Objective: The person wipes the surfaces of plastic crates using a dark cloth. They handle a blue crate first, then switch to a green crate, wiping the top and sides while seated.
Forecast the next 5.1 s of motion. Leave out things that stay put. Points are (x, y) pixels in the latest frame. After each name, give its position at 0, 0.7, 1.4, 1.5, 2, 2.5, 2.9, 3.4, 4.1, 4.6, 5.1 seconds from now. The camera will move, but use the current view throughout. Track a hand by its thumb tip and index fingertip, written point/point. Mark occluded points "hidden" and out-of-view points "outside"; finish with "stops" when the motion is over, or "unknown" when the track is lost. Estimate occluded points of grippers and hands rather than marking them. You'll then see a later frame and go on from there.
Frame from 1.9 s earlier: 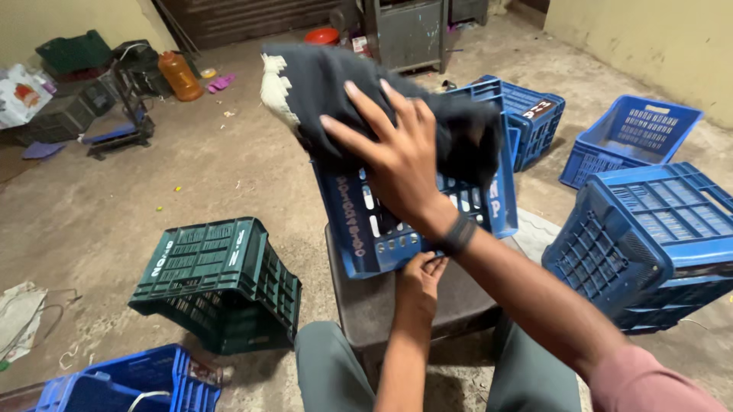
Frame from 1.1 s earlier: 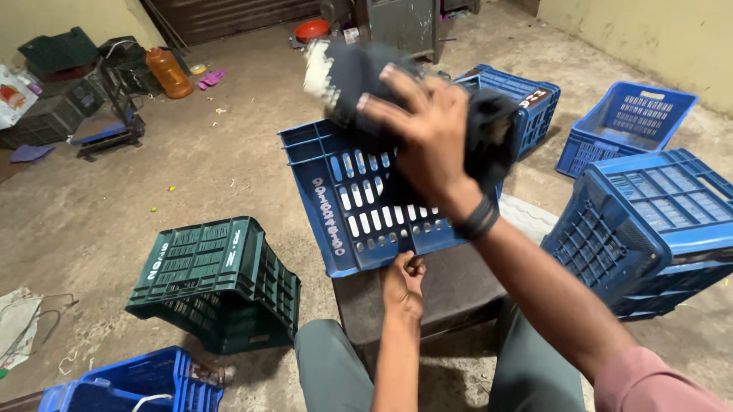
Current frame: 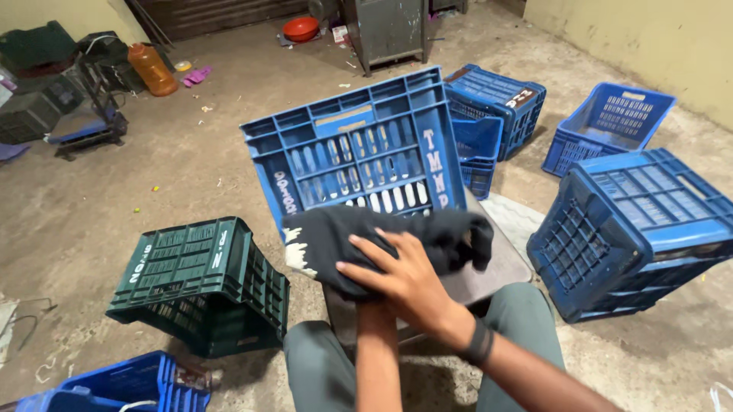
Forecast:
dark cloth with white print: (384, 243) (463, 133) (462, 111) (460, 109) (463, 248) (470, 181) (441, 240) (388, 220) (363, 134) (373, 250) (395, 162)
blue slotted crate with white lettering: (361, 177) (366, 193) (379, 207) (375, 206) (372, 190) (376, 188) (381, 186) (385, 192) (384, 176) (383, 170) (370, 168)
left hand: (398, 256)/(392, 237) (380, 260)/(382, 264) (402, 272)/(398, 274) (402, 272)/(398, 272) (394, 266)/(394, 263) (399, 264)/(398, 264) (395, 261)/(403, 251) (384, 269)/(394, 256) (342, 272)/(386, 239) (359, 278)/(377, 246) (340, 273)/(387, 240)
right hand: (378, 273)/(344, 258) (490, 153)/(482, 112) (464, 135)/(458, 100) (454, 141)/(432, 105) (471, 269)/(451, 244) (475, 208)/(457, 173) (446, 260)/(426, 237) (374, 249)/(344, 234) (353, 164)/(329, 145) (379, 284)/(353, 278) (399, 175)/(369, 163)

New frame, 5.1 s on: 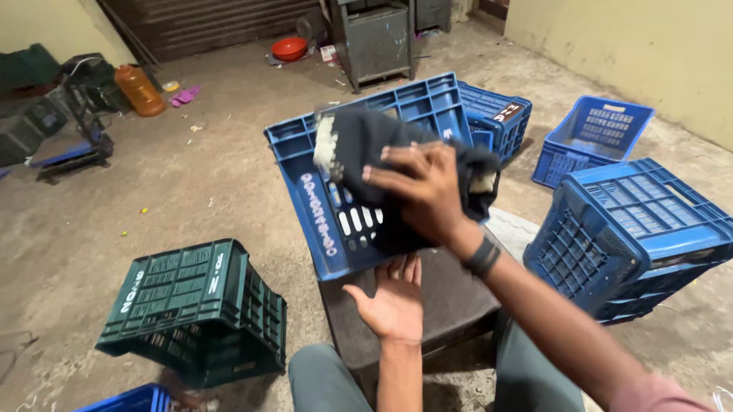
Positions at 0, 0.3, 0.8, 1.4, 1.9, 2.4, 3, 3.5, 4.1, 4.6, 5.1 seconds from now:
dark cloth with white print: (401, 172) (423, 262) (464, 128) (413, 242) (344, 149) (349, 219) (410, 253) (446, 128) (476, 242) (428, 181) (412, 246)
blue slotted crate with white lettering: (372, 177) (378, 180) (375, 192) (373, 183) (393, 194) (378, 173) (382, 190) (375, 187) (365, 192) (367, 194) (373, 188)
left hand: (343, 284)/(389, 249) (339, 292)/(374, 249) (340, 279)/(388, 248) (346, 277)/(382, 245) (359, 277)/(396, 250) (354, 275)/(389, 252) (371, 276)/(385, 251) (350, 265)/(388, 246) (345, 277)/(380, 255) (351, 278)/(384, 257) (357, 281)/(383, 262)
right hand: (404, 184)/(375, 173) (421, 291)/(396, 277) (466, 140)/(451, 119) (411, 258)/(395, 250) (335, 171)/(307, 163) (350, 225)/(314, 220) (423, 279)/(395, 274) (447, 136)/(428, 120) (482, 257)/(473, 219) (413, 205)/(391, 173) (433, 263)/(403, 233)

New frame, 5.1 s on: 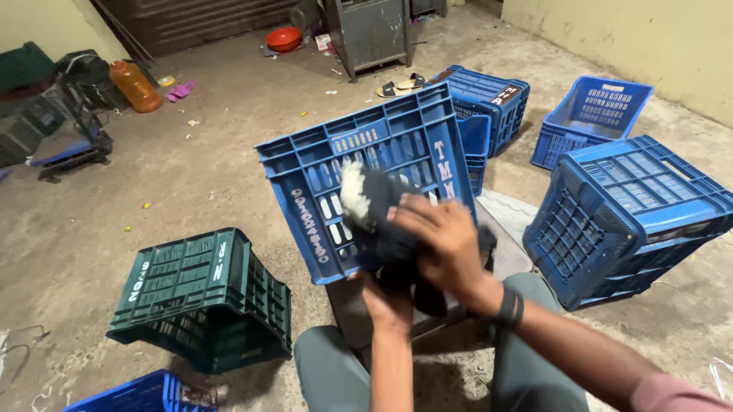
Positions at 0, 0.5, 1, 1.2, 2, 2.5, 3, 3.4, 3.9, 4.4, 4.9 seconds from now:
dark cloth with white print: (407, 229) (332, 170) (400, 121) (398, 201) (384, 213) (394, 167) (383, 229) (384, 221) (367, 146) (358, 225) (404, 142)
blue slotted crate with white lettering: (369, 177) (395, 162) (366, 185) (367, 165) (369, 169) (367, 190) (373, 179) (373, 168) (396, 184) (378, 168) (379, 193)
left hand: (358, 269)/(382, 249) (364, 255)/(394, 238) (355, 263)/(390, 243) (357, 267)/(386, 244) (358, 260)/(379, 240) (360, 265)/(389, 246) (368, 268)/(380, 245) (363, 266)/(380, 240) (372, 265)/(401, 246) (372, 256)/(384, 234) (365, 270)/(396, 253)
right hand: (428, 244)/(397, 216) (323, 183)/(292, 153) (397, 126)/(361, 105) (398, 222)/(370, 219) (376, 246)/(354, 234) (395, 192)/(367, 180) (385, 244)/(360, 241) (380, 253)/(355, 245) (357, 173)/(331, 168) (356, 245)/(321, 247) (407, 153)/(399, 129)

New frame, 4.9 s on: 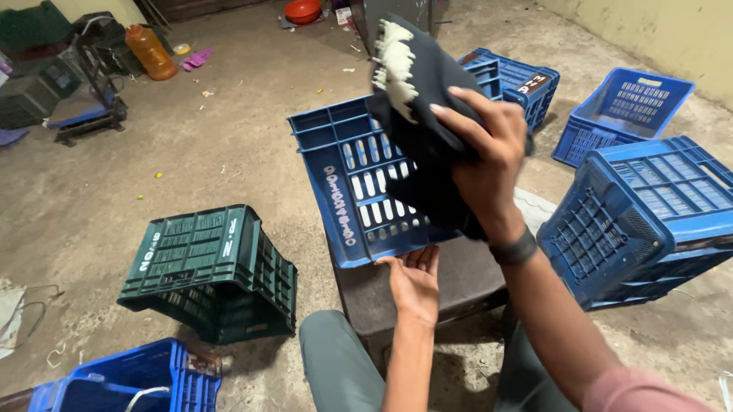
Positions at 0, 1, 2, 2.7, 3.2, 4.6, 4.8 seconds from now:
dark cloth with white print: (441, 126) (558, 295) (556, 290) (559, 313) (576, 312) (573, 320) (647, 359)
blue slotted crate with white lettering: (395, 177) (403, 198) (548, 64) (491, 65) stops
green plastic crate: (215, 272) (215, 272) (215, 272) (215, 272) (215, 272) (376, 169) (443, 214)
left hand: (380, 256)/(412, 240) (371, 308)/(389, 295) (451, 111)/(428, 109) (263, 306)/(265, 303) (212, 250)/(229, 252) (246, 248)/(261, 223) (308, 298)/(319, 274)
right hand: (441, 138)/(437, 111) (574, 289)/(596, 268) (568, 302)/(585, 285) (575, 298)/(587, 289) (590, 311)/(602, 299) (601, 317)/(624, 305) (692, 348)/(711, 337)

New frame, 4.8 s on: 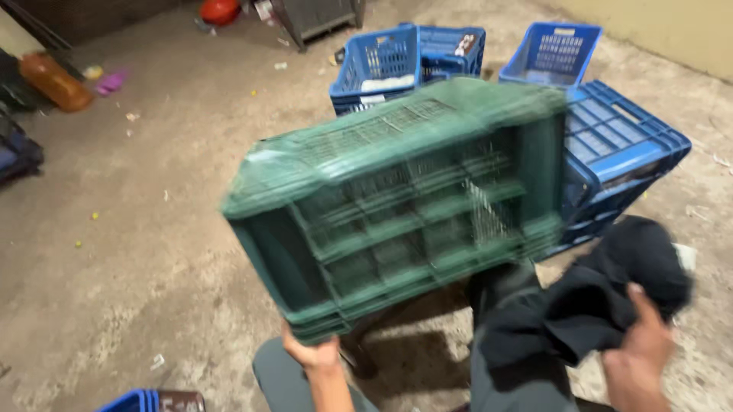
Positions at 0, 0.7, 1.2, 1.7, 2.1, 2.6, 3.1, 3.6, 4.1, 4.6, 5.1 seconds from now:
dark cloth with white print: (596, 298) (552, 162) (538, 93) (494, 153) (344, 226) (500, 156) (484, 154) (483, 134) (362, 200) (350, 144) (436, 126)
green plastic crate: (401, 206) (387, 205) (378, 200) (370, 198) (394, 190) (379, 202) (383, 201) (383, 205) (402, 193) (397, 196) (400, 205)
left hand: (287, 312)/(294, 286) (332, 320)/(342, 303) (297, 279)/(269, 270) (309, 252)/(270, 231) (305, 257)/(269, 232) (317, 249)/(272, 228) (410, 234)/(397, 188) (396, 238)/(376, 189) (315, 236)/(285, 236) (311, 240)/(288, 228) (308, 229)/(285, 219)
right hand: (627, 279)/(640, 267) (563, 165)/(582, 146) (542, 99)/(558, 71) (449, 146)/(446, 118) (336, 233)/(320, 193) (462, 154)/(460, 122) (454, 154)/(451, 123) (459, 116)/(462, 86) (324, 207)/(306, 176) (336, 132)/(322, 113) (411, 110)/(407, 90)

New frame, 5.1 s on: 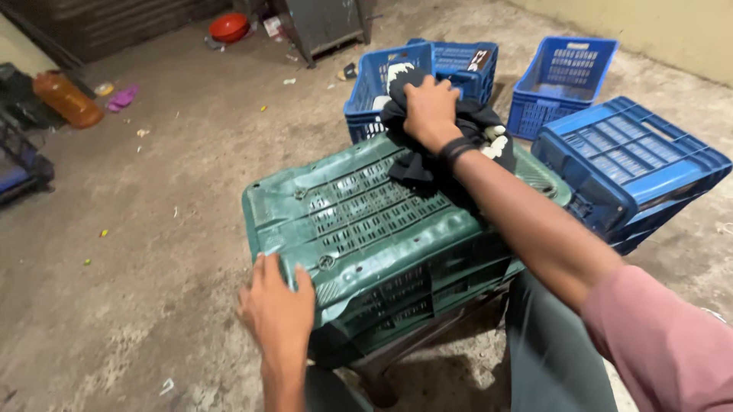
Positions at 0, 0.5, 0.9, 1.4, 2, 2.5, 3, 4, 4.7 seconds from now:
dark cloth with white print: (441, 137) (326, 190) (437, 156) (328, 184) (417, 145) (304, 200) (307, 174) (274, 185) (438, 137)
green plastic crate: (401, 235) (404, 226) (393, 239) (397, 230) (392, 241) (397, 228) (403, 225) (404, 227) (384, 239)
left hand: (298, 266)/(273, 253) (296, 258)/(273, 242) (300, 255)/(274, 240) (310, 253)/(293, 235) (306, 254)/(298, 239) (307, 253)/(295, 244) (308, 256)/(294, 238) (302, 236)/(245, 231) (296, 236)/(264, 231)
right hand: (412, 120)/(408, 98) (317, 200)/(283, 182) (427, 145)/(409, 116) (306, 200)/(282, 176) (406, 129)/(402, 99) (288, 214)/(259, 188) (308, 169)/(273, 148) (268, 201)/(234, 182) (439, 138)/(413, 110)

